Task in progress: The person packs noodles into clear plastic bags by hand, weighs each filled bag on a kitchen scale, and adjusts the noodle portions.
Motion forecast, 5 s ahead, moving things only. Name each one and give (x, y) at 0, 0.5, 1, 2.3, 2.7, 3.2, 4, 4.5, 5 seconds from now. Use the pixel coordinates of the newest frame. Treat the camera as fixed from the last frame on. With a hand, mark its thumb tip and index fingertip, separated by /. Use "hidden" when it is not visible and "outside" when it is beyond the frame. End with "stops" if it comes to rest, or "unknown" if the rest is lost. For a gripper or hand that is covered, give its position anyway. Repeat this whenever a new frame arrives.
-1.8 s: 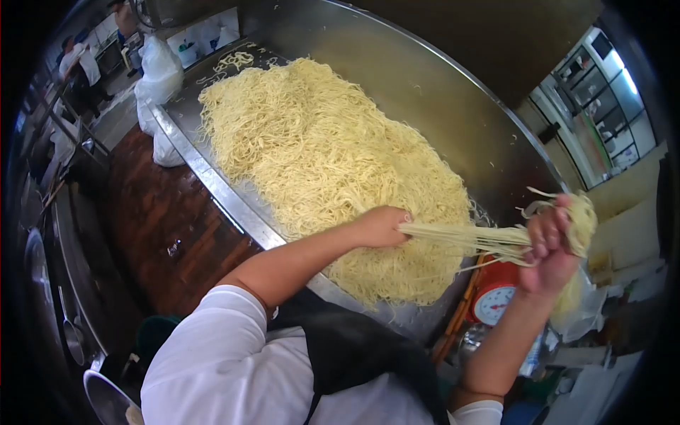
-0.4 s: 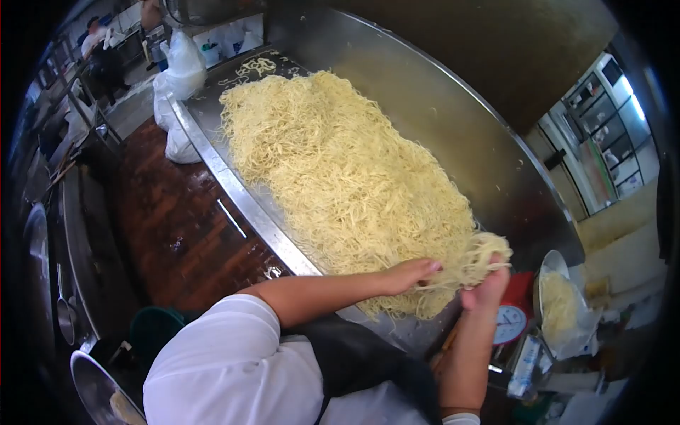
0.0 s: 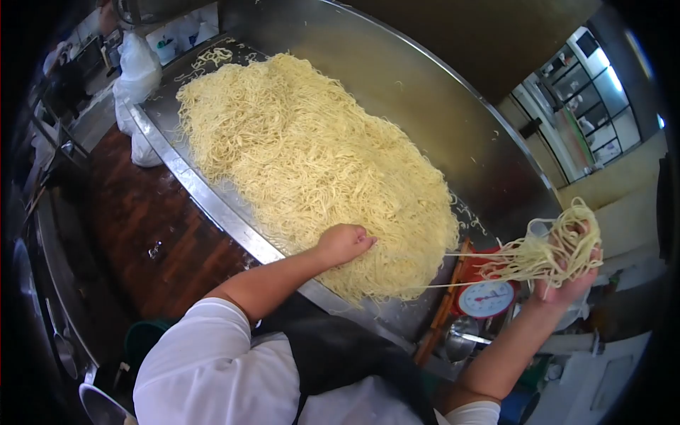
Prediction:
clear plastic bag of noodles: (574, 312) (574, 312) (574, 312) (574, 312) (567, 310) (560, 287) (556, 280) stops
handful of yellow noodles: (558, 250) (546, 240) (558, 250) (593, 331) (619, 309) (568, 277) hidden hidden hidden
left hand: (377, 243)/(360, 247) (454, 283)/(462, 270) (441, 279)/(425, 275) (605, 271)/(598, 267) (572, 290)/(574, 274) (585, 253)/(579, 253) (484, 267)/(482, 260) (265, 173)/(262, 176) (243, 151)/(237, 158)
right hand: (594, 247)/(582, 223) (595, 240)/(580, 206) (606, 250)/(596, 219) (598, 332)/(598, 318) (629, 313)/(625, 301) (570, 282)/(570, 273) (575, 330)/(573, 325) (430, 303)/(429, 294) (397, 297)/(397, 289)

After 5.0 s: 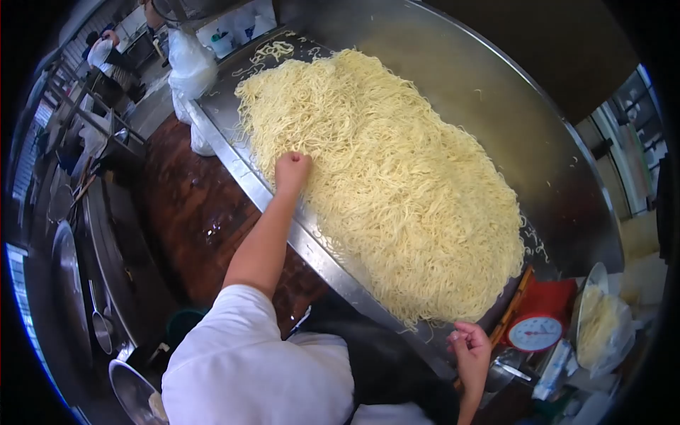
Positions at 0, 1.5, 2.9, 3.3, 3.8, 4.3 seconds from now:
small handful of yellow noodles: hidden (436, 183) (607, 301) (527, 266) (490, 298) (558, 330)
left hand: (310, 157)/(303, 164) (443, 197)/(431, 189) unknown
right hand: (454, 335)/(456, 326) (445, 329)/(449, 310) (551, 303)/(574, 247) (523, 289)/(514, 273) (501, 277)/(493, 273) (590, 316)/(588, 303)

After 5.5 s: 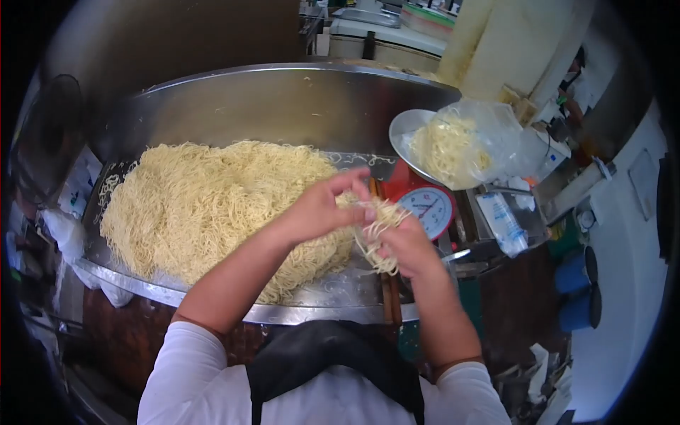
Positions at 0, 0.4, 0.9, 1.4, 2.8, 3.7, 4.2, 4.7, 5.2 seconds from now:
clear plastic bag of noodles: (464, 147) (479, 157) (455, 148) (454, 142) (450, 144) (380, 197) (349, 291) (337, 287) (320, 288)
small handful of yellow noodles: (382, 232) (549, 160) (454, 126) (467, 132) (471, 134) hidden hidden hidden hidden
left hand: (369, 208)/(366, 201) (493, 149)/(488, 120) (446, 92)/(442, 98) (442, 109)/(428, 99) (427, 114)/(419, 114) (340, 117)/(358, 118) (303, 285)/(307, 285) (326, 280)/(318, 271) (312, 250)/(317, 246)
right hand: (368, 233)/(363, 210) (569, 141)/(550, 122) (468, 122)/(457, 112) (492, 96)/(493, 73) (507, 116)/(510, 119) (477, 125)/(466, 123) (348, 302)/(351, 256) (333, 263)/(326, 263) (316, 259)/(310, 261)

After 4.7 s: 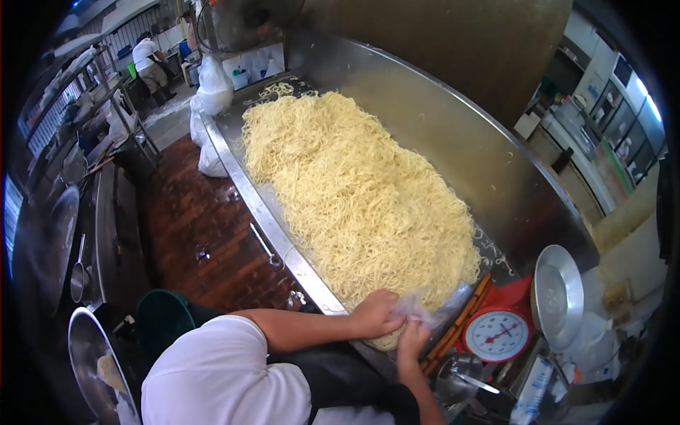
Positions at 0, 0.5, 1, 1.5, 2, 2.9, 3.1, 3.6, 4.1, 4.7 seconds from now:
clear plastic bag of noodles: (393, 331) (383, 321) (382, 337) (384, 342) (395, 334) (383, 336) (382, 334) (377, 334) (385, 334) (316, 344)
left hand: (399, 322)/(400, 310) (416, 294)/(419, 292) (395, 326)/(404, 307) (405, 325)/(415, 309) (398, 337)/(391, 332) (396, 326)/(405, 318) (392, 321)/(401, 316) (386, 322)/(380, 321) (394, 322)/(394, 319) (297, 333)/(290, 340)
right hand: (415, 314)/(410, 310) (412, 303)/(406, 300) (419, 309)/(408, 315) (395, 346)/(401, 344) (411, 340)/(398, 345) (408, 318)/(411, 312) (404, 319)/(413, 305) (388, 326)/(395, 314) (399, 330)/(403, 333) (324, 344)/(323, 350)

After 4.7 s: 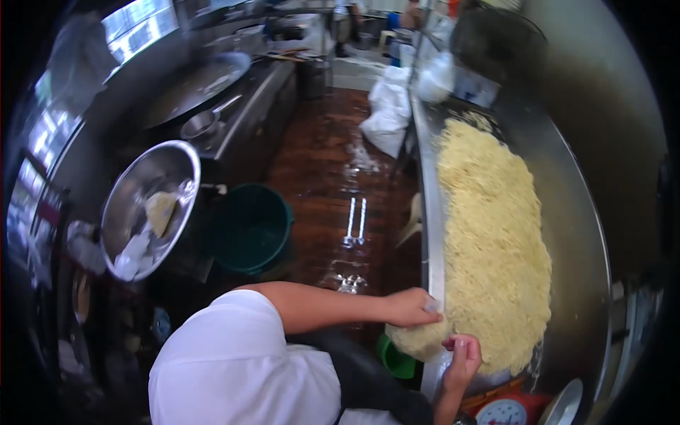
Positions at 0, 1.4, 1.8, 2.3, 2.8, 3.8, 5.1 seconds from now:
clear plastic bag of noodles: (418, 337) (183, 183) (183, 183) hidden hidden hidden hidden
empty clear plastic bag: hidden hidden hidden hidden hidden (453, 105) (428, 105)
left hand: (439, 320)/(422, 322) (290, 163)/(297, 169) (388, 164)/(390, 165) (430, 140)/(431, 143) (446, 85)/(454, 79) (468, 79)/(471, 80) (427, 98)/(424, 98)
right hand: (459, 340)/(452, 344) (330, 240)/(334, 241) (419, 221)/(421, 236) (471, 181)/(475, 182) (456, 162)/(457, 165) (462, 110)/(465, 112) (500, 124)/(503, 123)

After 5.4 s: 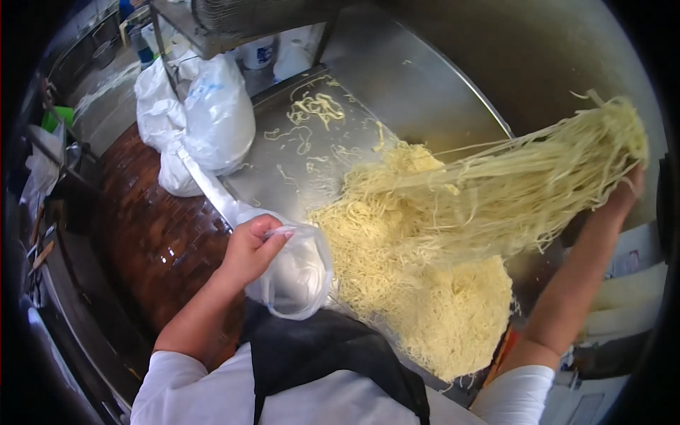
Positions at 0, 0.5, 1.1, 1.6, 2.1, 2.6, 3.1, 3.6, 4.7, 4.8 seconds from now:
empty clear plastic bag: (294, 271) (284, 260) (325, 214) (362, 179) (317, 214) (270, 234) (276, 234) (280, 235) (287, 228) (277, 230)
large bunch of yellow noodles: (563, 170) (584, 212) (405, 269) (590, 279) (558, 259) hidden hidden hidden (538, 276) (456, 290)
left hand: (288, 236)/(281, 239) (274, 211)/(269, 211) (310, 150)/(307, 153) (328, 74)/(341, 79) (298, 94)/(306, 98) (247, 133)/(253, 134) (252, 136)/(257, 137) (252, 139)/(257, 140) (268, 131)/(273, 131) (260, 134)/(265, 133)
right hand: (634, 150)/(623, 134) (651, 202)/(647, 199) (404, 287)/(414, 271) (632, 289)/(632, 266) (597, 247)/(597, 235) (433, 305)/(442, 290) (407, 310)/(409, 308) (477, 288)/(489, 275) (554, 274)/(547, 257) (462, 280)/(461, 272)

